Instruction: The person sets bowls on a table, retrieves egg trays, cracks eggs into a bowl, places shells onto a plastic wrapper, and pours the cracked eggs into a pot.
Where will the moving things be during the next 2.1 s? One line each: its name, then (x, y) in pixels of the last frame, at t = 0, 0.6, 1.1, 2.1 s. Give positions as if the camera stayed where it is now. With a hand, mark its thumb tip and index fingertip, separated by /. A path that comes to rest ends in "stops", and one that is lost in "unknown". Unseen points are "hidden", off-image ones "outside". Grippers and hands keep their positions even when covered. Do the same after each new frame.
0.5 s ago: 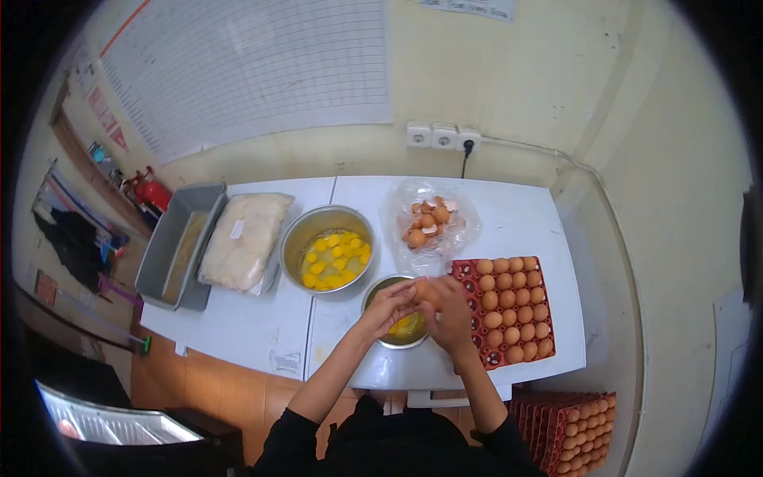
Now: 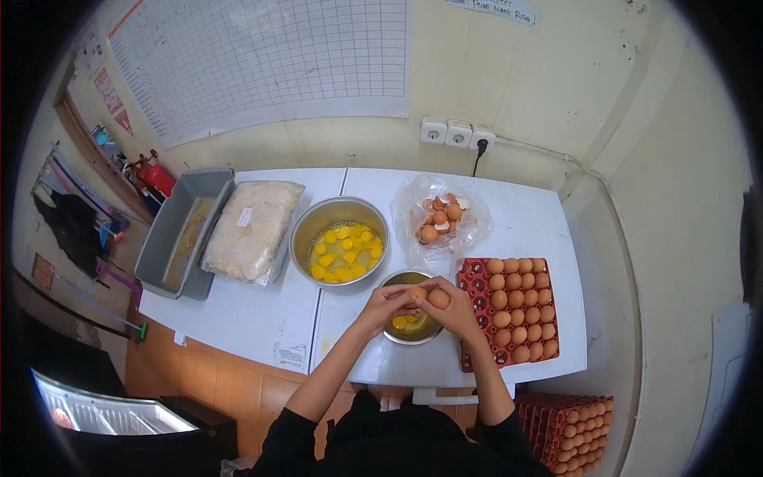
small steel bowl: (410, 310) (410, 310) (410, 310) (353, 264)
brown egg: (416, 295) (417, 298) (432, 231) hidden
brown egg: (439, 298) (443, 303) (475, 290) hidden
left hand: (413, 291)/(420, 286) (417, 307)/(425, 278) (446, 254)/(439, 230) (325, 288)/(321, 260)
right hand: (420, 297)/(426, 285) (432, 304)/(433, 284) (456, 283)/(463, 276) (478, 308)/(481, 289)

